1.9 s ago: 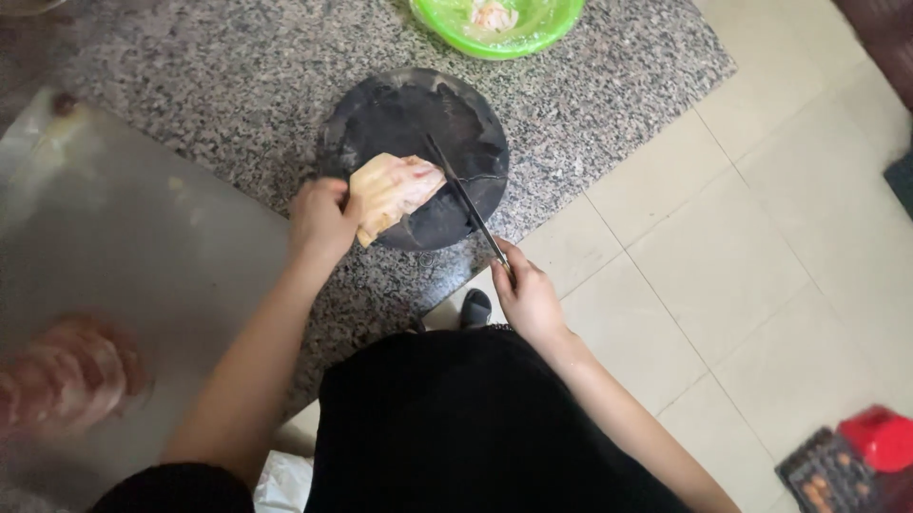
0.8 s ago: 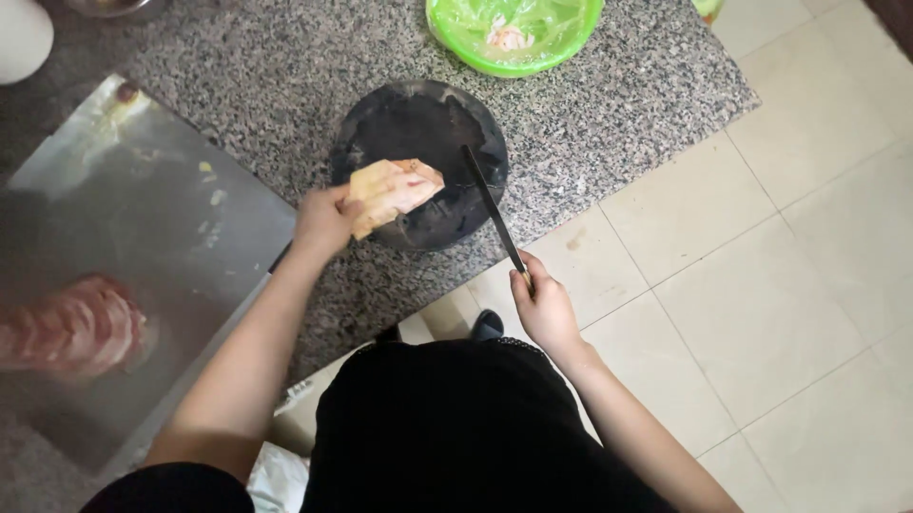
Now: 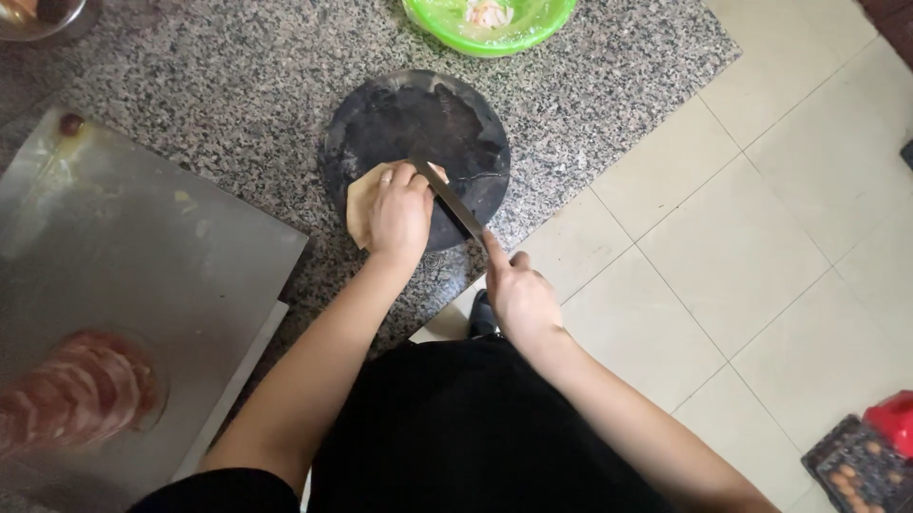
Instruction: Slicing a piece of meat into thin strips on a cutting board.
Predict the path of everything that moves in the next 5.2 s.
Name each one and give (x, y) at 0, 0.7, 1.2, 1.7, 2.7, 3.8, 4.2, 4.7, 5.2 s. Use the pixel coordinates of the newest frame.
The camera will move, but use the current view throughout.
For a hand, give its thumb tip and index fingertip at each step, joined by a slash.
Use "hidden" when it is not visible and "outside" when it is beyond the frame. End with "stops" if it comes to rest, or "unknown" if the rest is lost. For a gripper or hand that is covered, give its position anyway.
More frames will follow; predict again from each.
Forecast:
long dark kitchen knife: (464, 217) (442, 198) (440, 199) (437, 198) (445, 210) (419, 182) (413, 177) (414, 178) (419, 184)
left hand: (430, 191)/(428, 188) (426, 198)/(427, 191) (423, 199)/(419, 194) (421, 201)/(418, 191) (419, 195)/(416, 190) (415, 197)/(411, 196) stops
right hand: (492, 271)/(486, 235) (476, 253)/(466, 212) (473, 252)/(461, 211) (471, 253)/(460, 216) (481, 253)/(464, 218) (458, 228)/(441, 195) (457, 221)/(437, 190) (452, 219)/(435, 190) (462, 230)/(443, 200)

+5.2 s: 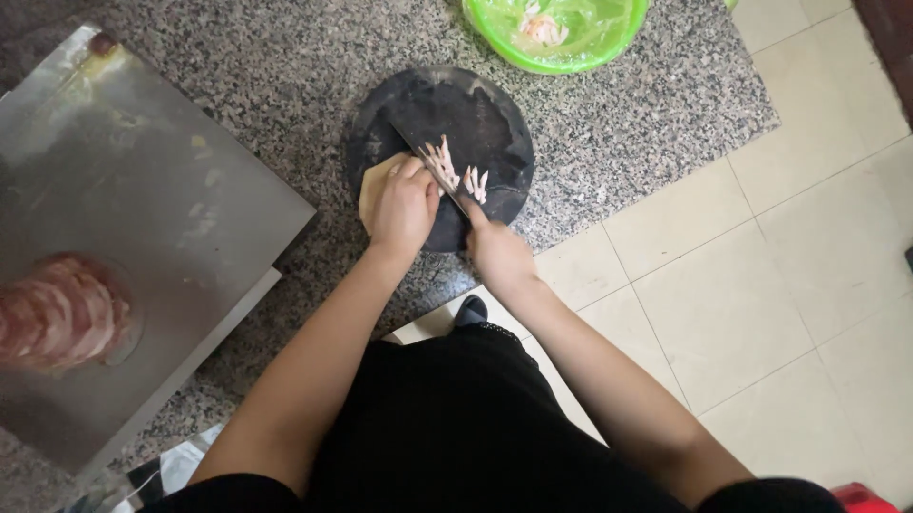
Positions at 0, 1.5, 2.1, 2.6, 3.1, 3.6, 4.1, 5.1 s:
long dark kitchen knife: (444, 184) (460, 211) (466, 207) (508, 187) (464, 210) (443, 235) (405, 187) (427, 210)
pale slab of meat with skin: (394, 191) (393, 196) (393, 198) (393, 191) (388, 198) (381, 205) stops
pile of thin meat strips: (459, 172) (459, 172) (460, 177) (465, 147) (457, 164) stops
left hand: (437, 190)/(430, 187) (431, 193)/(422, 198) (433, 193)/(426, 201) (467, 207)/(467, 205) (404, 191)/(405, 184) (408, 197)/(397, 194) stops
right hand: (476, 238)/(464, 204) (491, 263)/(477, 227) (488, 243)/(477, 219) (515, 221)/(512, 209) (479, 250)/(480, 236) (476, 285)/(469, 257) (440, 233)/(432, 211) (457, 252)/(448, 225)

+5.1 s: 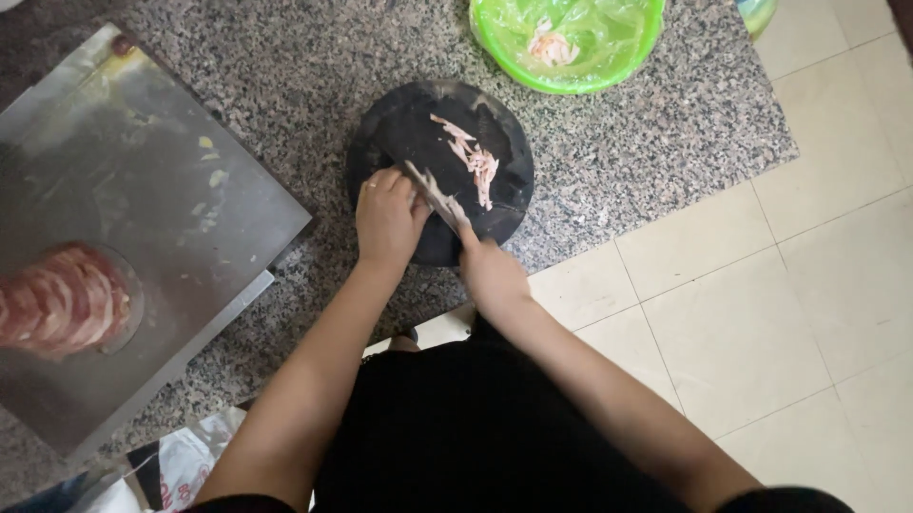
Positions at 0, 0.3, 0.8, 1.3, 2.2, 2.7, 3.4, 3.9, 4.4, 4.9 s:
long dark kitchen knife: (445, 211) (445, 215) (439, 202) (458, 206) (453, 230) (453, 231) (425, 193) (475, 187) (452, 230) (443, 224)
right hand: (472, 256)/(465, 228) (471, 260)/(466, 233) (469, 251)/(463, 226) (482, 246)/(479, 227) (479, 268)/(473, 240) (481, 274)/(473, 243) (452, 235)/(447, 211) (491, 239)/(488, 224) (476, 274)/(474, 248) (473, 265)/(464, 239)

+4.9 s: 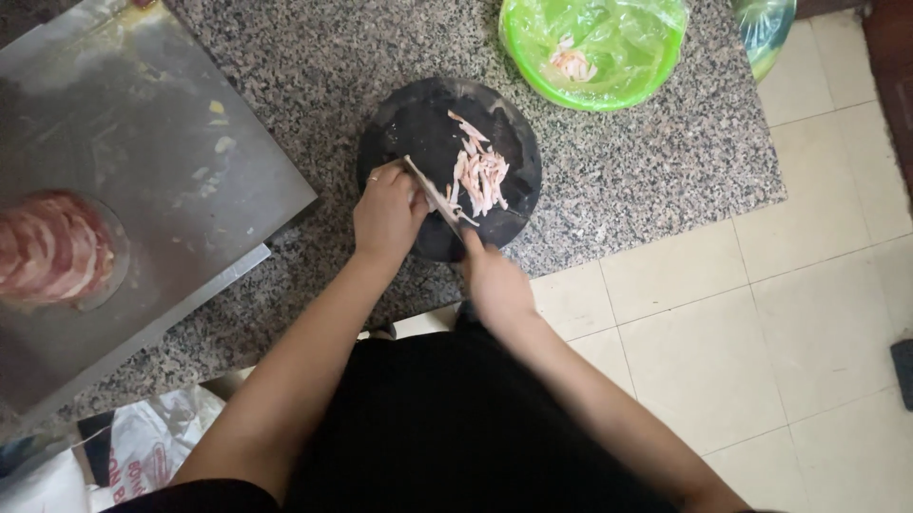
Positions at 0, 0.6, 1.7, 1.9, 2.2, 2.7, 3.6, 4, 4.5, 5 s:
long dark kitchen knife: (448, 218) (450, 225) (439, 206) (450, 227) (420, 187) (450, 220) (435, 211) (449, 234) (442, 228) (435, 223)
right hand: (473, 263)/(466, 235) (475, 270)/(467, 239) (462, 254)/(461, 227) (475, 267)/(468, 240) (445, 229)/(441, 205) (470, 260)/(482, 251) (460, 250)/(465, 240) (470, 275)/(478, 263) (465, 271)/(473, 255) (461, 266)/(468, 257)

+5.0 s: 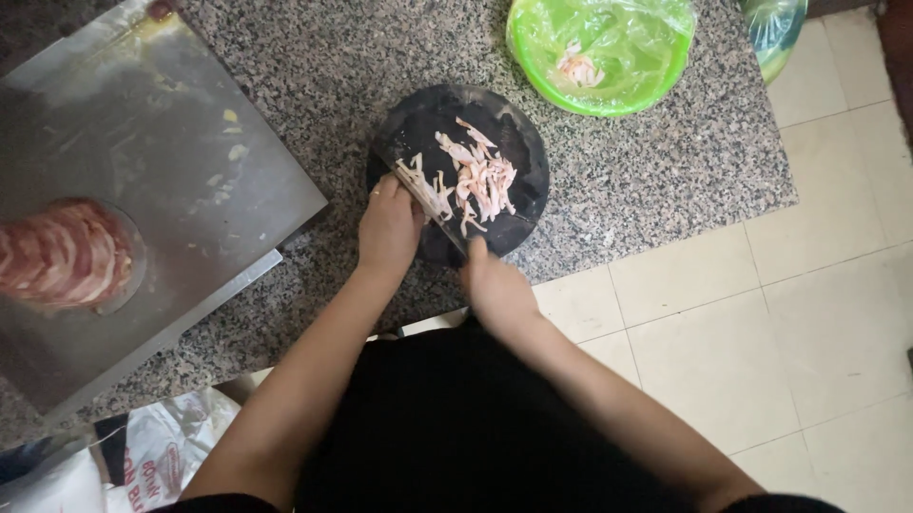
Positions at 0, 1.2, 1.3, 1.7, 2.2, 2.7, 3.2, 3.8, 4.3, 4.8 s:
long dark kitchen knife: (444, 228) (436, 221) (427, 204) (457, 227) (455, 241) (442, 230) (432, 216) (447, 239) stops
left hand: (424, 208)/(413, 202) (419, 208)/(409, 212) stops
right hand: (469, 270)/(476, 261) (465, 262)/(468, 249) (451, 244)/(454, 232) (483, 269)/(492, 264) (482, 285)/(490, 277) (466, 267)/(472, 252) (458, 258)/(462, 248) (474, 279)/(478, 267) (471, 273)/(474, 266) (465, 266)/(471, 261)

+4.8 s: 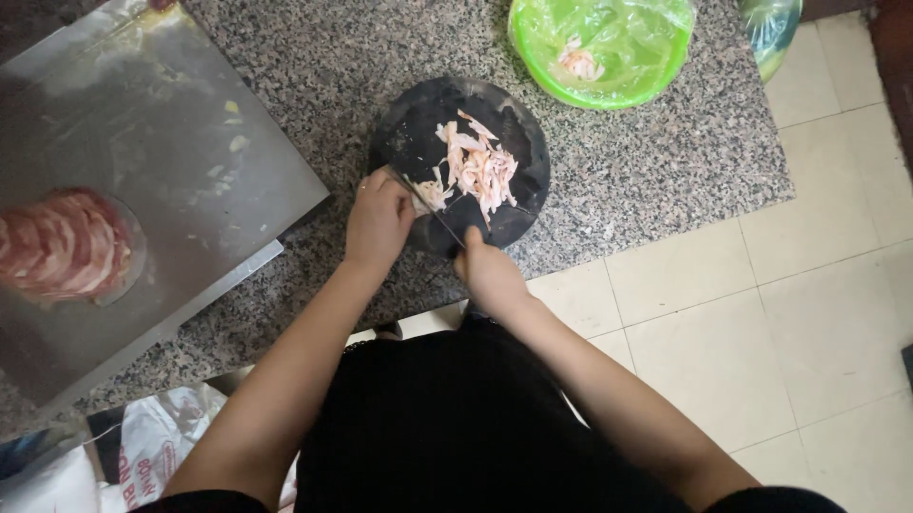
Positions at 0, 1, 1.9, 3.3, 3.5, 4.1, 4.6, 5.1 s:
long dark kitchen knife: (444, 224) (498, 231) (492, 220) (502, 218) (500, 216) (498, 222) (505, 220) (532, 224)
pale slab of meat with skin: (397, 194) (406, 203) (439, 191) (442, 187) (421, 146) (445, 198) (445, 198) (456, 164)
pile of thin meat strips: (479, 165) (488, 165) (503, 157) stops
left hand: (408, 203)/(406, 204) (411, 220)/(395, 215) (433, 202)/(418, 181) (439, 180)/(429, 179) (414, 136)/(418, 140) (451, 228)/(442, 226) (390, 196)/(381, 200) (484, 173)/(488, 158)
right hand: (465, 255)/(470, 250) (506, 258)/(514, 258) (500, 255)/(507, 257) (506, 254)/(511, 258) (505, 255)/(511, 258) (505, 258)/(510, 260) (509, 258)/(515, 261) (530, 259)/(535, 264)

